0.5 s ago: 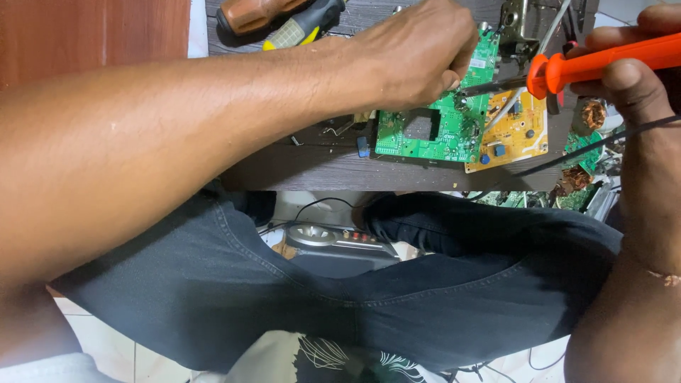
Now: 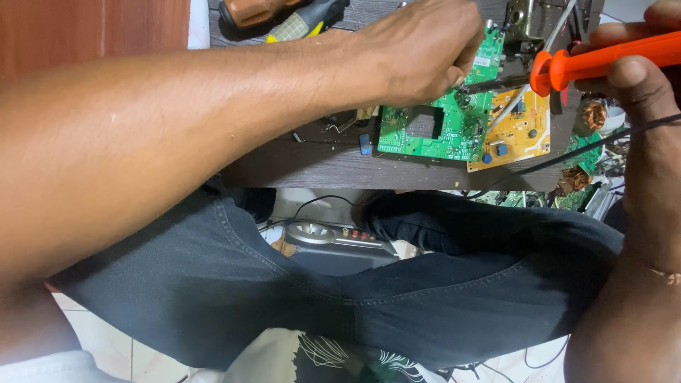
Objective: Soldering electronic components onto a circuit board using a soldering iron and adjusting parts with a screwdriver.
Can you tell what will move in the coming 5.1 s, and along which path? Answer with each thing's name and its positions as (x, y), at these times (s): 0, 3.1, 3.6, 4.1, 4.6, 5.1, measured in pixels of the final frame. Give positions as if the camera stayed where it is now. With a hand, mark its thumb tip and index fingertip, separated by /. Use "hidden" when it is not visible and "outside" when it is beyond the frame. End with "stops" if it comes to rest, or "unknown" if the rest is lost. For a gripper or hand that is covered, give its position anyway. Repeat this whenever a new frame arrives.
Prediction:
left hand: (451, 74)/(448, 88) (446, 68)/(442, 85) (437, 65)/(441, 90) (434, 65)/(431, 88) (436, 70)/(432, 85) (438, 61)/(427, 78)

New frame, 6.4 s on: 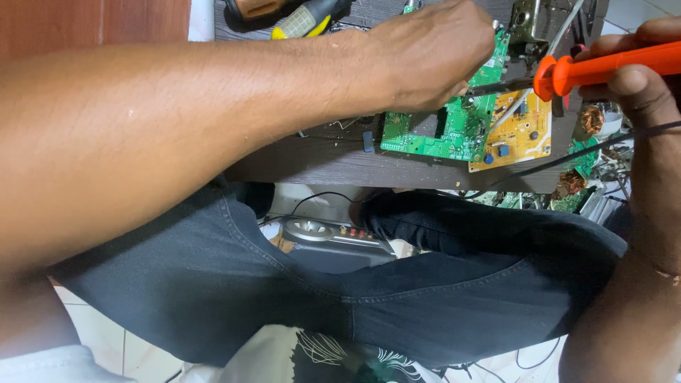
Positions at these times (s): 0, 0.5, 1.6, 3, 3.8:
orange soldering iron: (593, 70) (599, 71) (602, 68) (602, 68) (616, 73)
left hand: (455, 71)/(434, 80) (455, 67)/(435, 83) (445, 59)/(434, 75) (442, 53)/(442, 73) (465, 88)/(465, 88)
right hand: (626, 66)/(633, 28) (634, 69)/(648, 27) (638, 68)/(648, 21) (639, 68)/(647, 22) (656, 73)/(666, 29)

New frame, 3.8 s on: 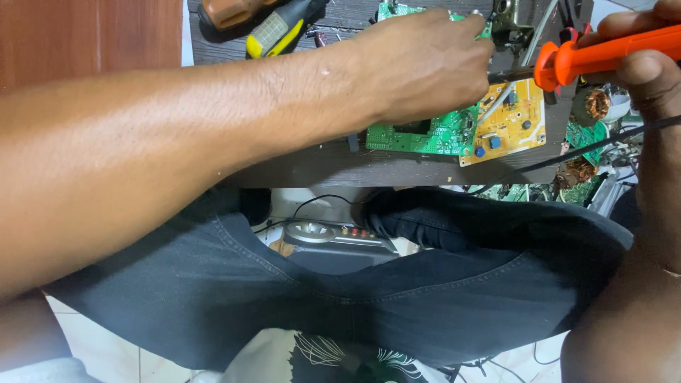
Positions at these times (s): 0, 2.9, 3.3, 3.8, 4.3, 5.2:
orange soldering iron: (594, 59) (583, 38) (581, 21) (575, 19) (577, 25) (577, 28)
left hand: (450, 83)/(449, 83) (422, 58)/(426, 64) (422, 60)/(419, 68) (420, 53)/(416, 64) (422, 48)/(415, 61) (421, 66)/(407, 74)
right hand: (634, 56)/(643, 9) (625, 25)/(587, 11) (623, 17)/outside (614, 6)/outside (612, 16)/(564, 11) (617, 17)/(562, 15)

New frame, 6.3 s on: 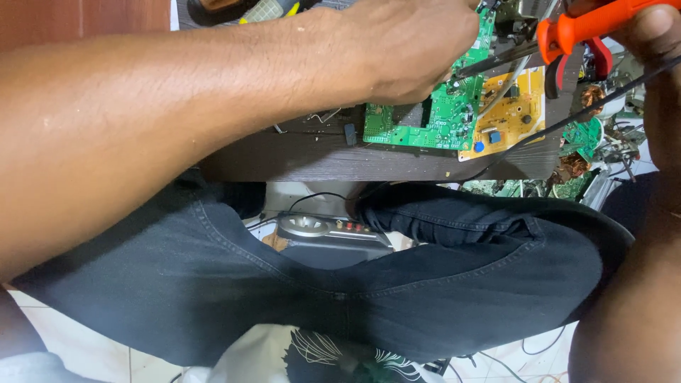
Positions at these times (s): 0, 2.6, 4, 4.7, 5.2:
orange soldering iron: (595, 22) outside (629, 37) (602, 27) (603, 33)
left hand: (429, 52)/(410, 64) (478, 28)/(474, 21) (447, 39)/(450, 39) (438, 49)/(436, 50) (431, 50)/(429, 51)
right hand: (635, 22)/(570, 4) outside (641, 38)/(622, 12) (607, 34)/outside (603, 43)/outside

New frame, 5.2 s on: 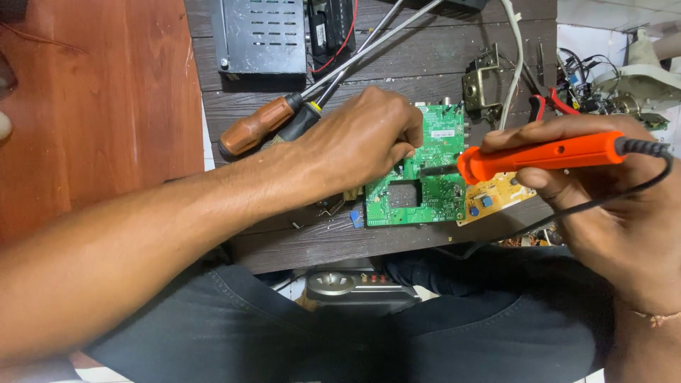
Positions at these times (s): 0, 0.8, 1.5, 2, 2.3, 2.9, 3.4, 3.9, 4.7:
left hand: (407, 150)/(405, 153) (410, 160)/(410, 155) (408, 158)/(410, 163) stops
right hand: (521, 168)/(528, 130) (525, 165)/(536, 130) (533, 163)/(544, 133) (522, 163)/(528, 137) (521, 167)/(529, 138) (523, 163)/(532, 138) (519, 166)/(529, 141) stops

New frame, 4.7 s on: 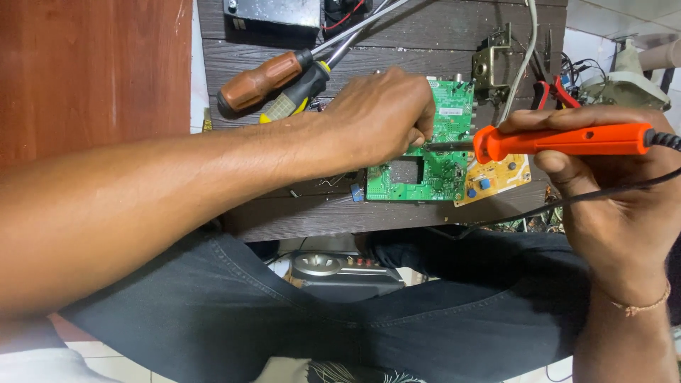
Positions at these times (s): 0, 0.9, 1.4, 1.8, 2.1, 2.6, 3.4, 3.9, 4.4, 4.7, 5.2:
orange soldering iron: (539, 141) (539, 144) (598, 130) (618, 119) (607, 119) (610, 112) (579, 95) (579, 111) (570, 211) (569, 231) (580, 231)
left hand: (418, 138)/(420, 143) (415, 132)/(420, 139) (415, 133)/(422, 138) (421, 116)/(425, 122) (427, 110)/(428, 111) (425, 76)/(428, 82) (414, 68)/(418, 78) (408, 83)/(415, 94) (420, 130)/(424, 135) (430, 156)/(433, 157) (433, 152)/(437, 152)
right hand: (543, 144)/(550, 120) (540, 148)/(552, 125) (621, 134)/(645, 109) (638, 118)/(660, 93) (609, 114)/(640, 94) (607, 116)/(643, 91) (573, 97)/(597, 66) (608, 128)/(596, 86) (602, 237)/(612, 199) (575, 243)/(594, 220) (592, 247)/(609, 223)

